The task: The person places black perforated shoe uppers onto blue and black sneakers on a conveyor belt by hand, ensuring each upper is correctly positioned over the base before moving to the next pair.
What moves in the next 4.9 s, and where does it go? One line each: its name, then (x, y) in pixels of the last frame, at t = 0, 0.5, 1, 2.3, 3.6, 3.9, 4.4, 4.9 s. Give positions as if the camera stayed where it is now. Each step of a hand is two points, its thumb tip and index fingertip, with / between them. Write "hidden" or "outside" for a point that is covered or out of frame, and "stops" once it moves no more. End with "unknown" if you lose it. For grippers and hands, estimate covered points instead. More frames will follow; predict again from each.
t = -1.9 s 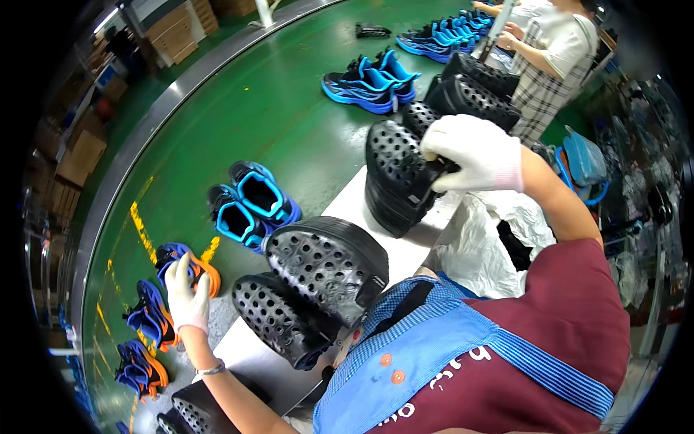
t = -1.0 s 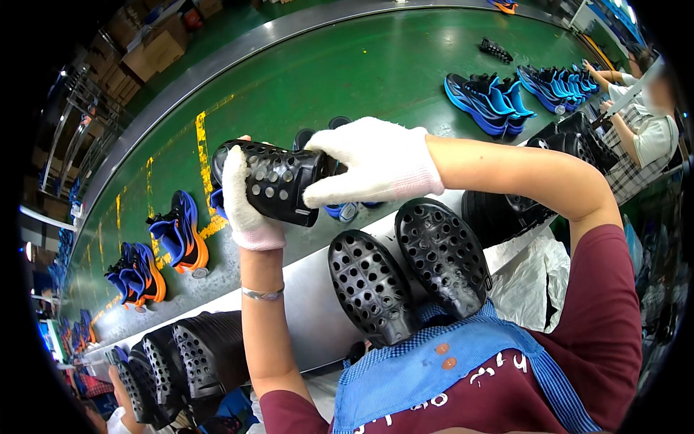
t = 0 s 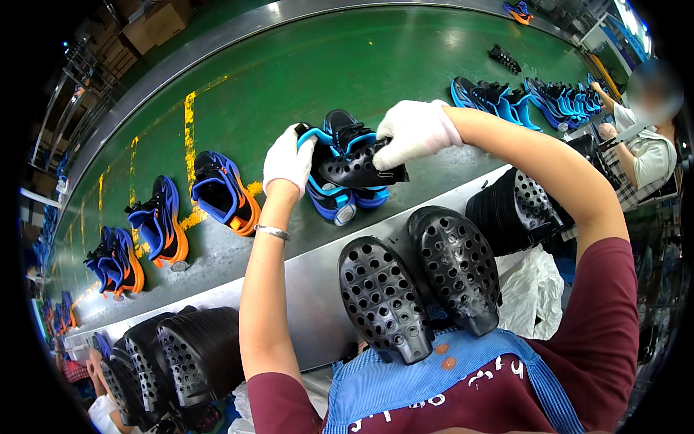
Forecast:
black perforated shoe insert: (358, 167) (324, 159) hidden hidden hidden hidden hidden hidden
black perforated shoe insert: hidden hidden hidden hidden (572, 177) (574, 179) (567, 141) (359, 163)
blue and black sneaker: (325, 184) (321, 175) (308, 163) (308, 165) (298, 162) (299, 162) (290, 166) (280, 169)
left hand: (313, 138)/(306, 130) (310, 138)/(298, 128) (343, 192)/(332, 180) (351, 186)/(337, 184) (315, 187)/(309, 159) (317, 185)/(311, 161) (398, 147)/(374, 109) (347, 160)/(347, 135)
right hand: (380, 165)/(398, 155) (343, 162)/(347, 155) (318, 168)/(320, 162) (319, 166)/(321, 157) (575, 205)/(587, 189) (576, 206)/(587, 192) (584, 183)/(599, 156) (415, 180)/(410, 147)

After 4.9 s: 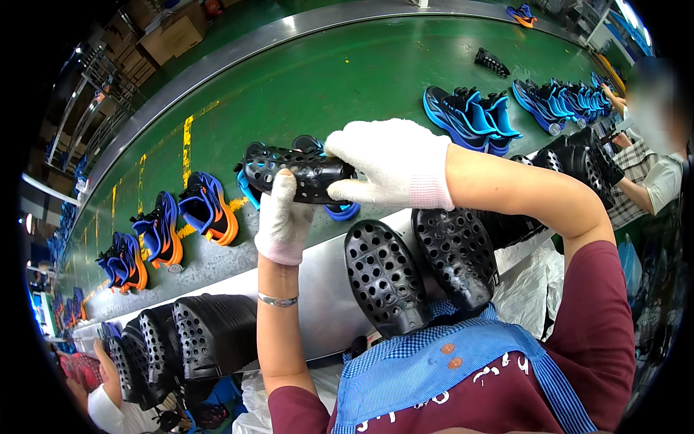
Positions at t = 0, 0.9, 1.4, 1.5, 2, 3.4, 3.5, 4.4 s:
black perforated shoe insert: (298, 176) (333, 166) hidden hidden hidden hidden hidden hidden
blue and black sneaker: (331, 195) (318, 166) (315, 166) (315, 166) (314, 167) (308, 171) stops
left hand: (284, 174)/(294, 151) (356, 189)/(349, 178) (363, 195)/(350, 197) (363, 193)/(352, 194) (361, 197)/(351, 193) (330, 201)/(313, 204) stops
right hand: (342, 189)/(342, 158) (339, 164)/(358, 155) (324, 179)/(330, 174) (312, 168)/(317, 165) (319, 180)/(323, 177) (469, 136)/(476, 131) (469, 135)/(474, 130) (458, 130)/(462, 124)

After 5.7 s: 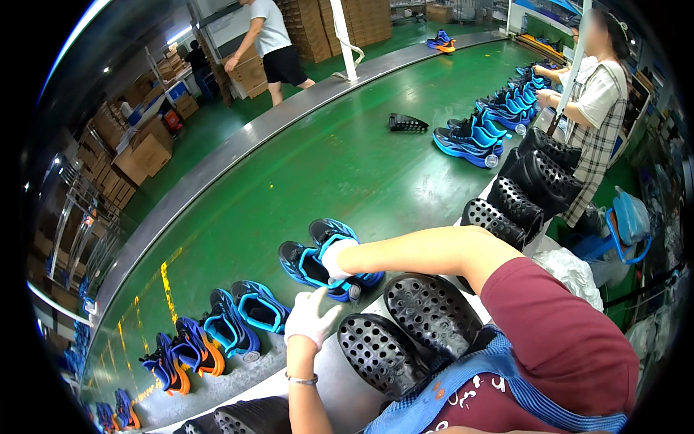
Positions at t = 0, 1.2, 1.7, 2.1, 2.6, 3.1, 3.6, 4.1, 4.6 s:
black perforated shoe insert: (408, 124) (408, 124) (408, 124) (398, 123) (396, 124) (372, 158) (367, 291) (372, 254) (408, 252)
blue and black sneaker: (314, 271) (314, 265) (309, 266) (300, 271) (303, 275) (304, 271) (316, 265) stops
left hand: (340, 309)/(324, 291) (348, 283)/(339, 294) (345, 287)/(333, 294) (338, 296)/(325, 301) (341, 300)/(330, 303) (342, 292)/(331, 294) (340, 274)/(358, 261) (357, 278)/(353, 252) (390, 266)/(393, 244)
right hand: (334, 282)/(335, 266) (380, 229)/(384, 223) (427, 141)/(429, 140) (416, 134)/(413, 130) (413, 141)/(410, 138) (377, 141)/(364, 139) (399, 245)/(378, 255) (416, 274)/(396, 239) (446, 256)/(421, 244)

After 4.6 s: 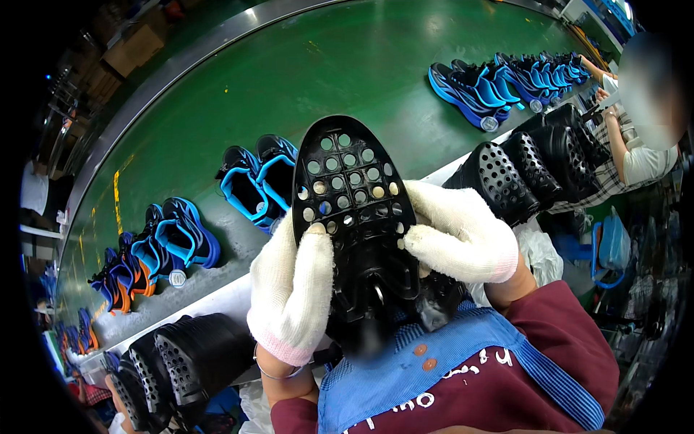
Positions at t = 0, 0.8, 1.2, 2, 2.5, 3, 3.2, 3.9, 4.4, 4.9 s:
black perforated shoe insert: (352, 206) (356, 194) (361, 314) (438, 244) (420, 264) (424, 224) (437, 233) (449, 247) stops
black perforated shoe insert: (504, 181) (504, 181) (504, 181) (504, 181) (504, 181) (504, 181) (504, 181) (511, 180) (508, 183) (461, 137)
blue and black sneaker: (247, 190) (247, 190) (247, 190) (243, 184) (235, 193) (274, 163) (295, 147) (331, 151) (331, 151) hidden
left hand: (313, 226)/(332, 189) (316, 228)/(299, 173) (308, 306)/(259, 211) (277, 218)/(257, 192) (293, 230)/(267, 202) (324, 183)/(311, 178) (333, 181)/(326, 165) (416, 226)/(417, 184) (419, 216)/(419, 172) (305, 100)/(355, 91)
right hand: (405, 231)/(377, 199) (379, 303)/(359, 194) (412, 358)/(401, 296) (449, 318)/(441, 281) (452, 333)/(443, 287) (447, 295)/(453, 251) (465, 292)/(471, 250) (523, 214)/(528, 184) (522, 219)/(528, 183) (516, 185)/(513, 121)

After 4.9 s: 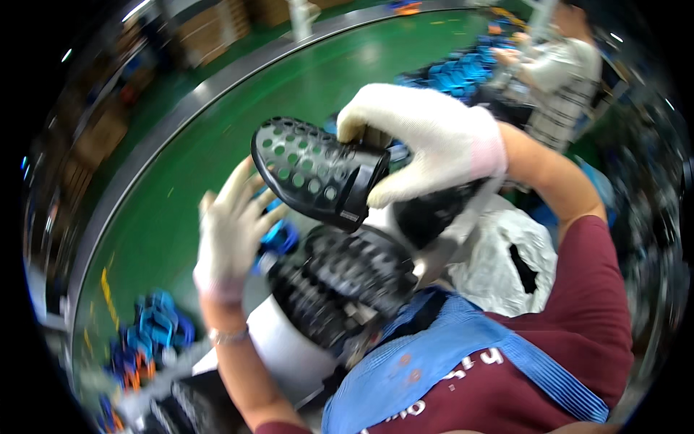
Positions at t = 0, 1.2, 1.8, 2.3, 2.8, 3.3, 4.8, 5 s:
black perforated shoe insert: (320, 174) (253, 230) hidden hidden hidden hidden hidden hidden
black perforated shoe insert: hidden hidden hidden hidden hidden hidden (327, 144) (247, 231)
blue and black sneaker: hidden (238, 243) (237, 244) (233, 247) (232, 254) (212, 259) (200, 271) (200, 271)
left hand: (205, 190)/(245, 166) (274, 246)/(264, 233) (285, 250)/(278, 252) (283, 252)/(282, 258) (276, 257)/(269, 265) (228, 286)/(213, 273) (270, 221)/(248, 191) (227, 238)/(236, 193)
right hand: (377, 194)/(353, 140) (248, 226)/(264, 204) (256, 239)/(255, 237) (247, 243)/(248, 237) (232, 249)/(229, 242) (435, 156)/(436, 144) (391, 153)/(369, 121) (292, 221)/(267, 195)

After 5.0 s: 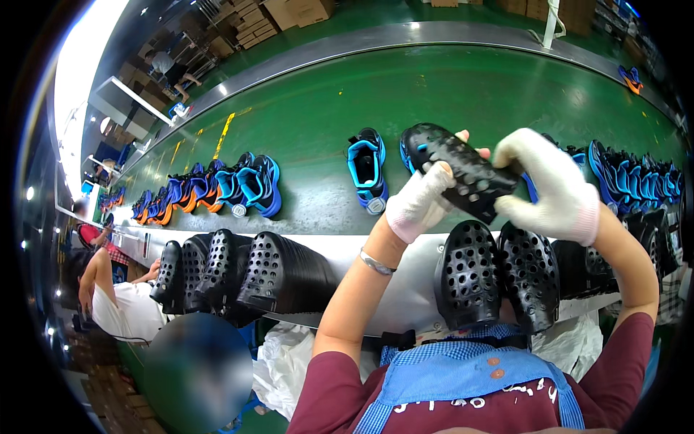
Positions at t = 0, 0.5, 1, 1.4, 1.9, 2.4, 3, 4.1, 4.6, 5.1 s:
black perforated shoe insert: (458, 171) (427, 169) (450, 176) (431, 169) hidden hidden hidden hidden hidden hidden
blue and black sneaker: (413, 154) (413, 154) (416, 163) (416, 163) (416, 163) (415, 165) (416, 168) (378, 160) stops
blue and black sneaker: (532, 160) (532, 160) (532, 160) (532, 160) (532, 160) (532, 160) (532, 160) (531, 172) (490, 159) (473, 164)
left hand: (446, 163)/(464, 134) (422, 158)/(427, 148) (437, 203)/(428, 185) (450, 195)/(442, 191) (450, 199)/(443, 199) (447, 199)/(437, 199) (435, 196)/(424, 197) (529, 209)/(535, 191) (494, 163)/(487, 166) (478, 186)/(475, 182)
right hand: (510, 198)/(508, 161) (456, 184)/(475, 173) (469, 175)/(488, 174) (439, 164)/(447, 164) (423, 174)/(427, 170) (423, 173)/(425, 169) (514, 203)/(519, 191) (620, 289)/(631, 264) (618, 293)/(630, 266) (612, 281)/(622, 255)

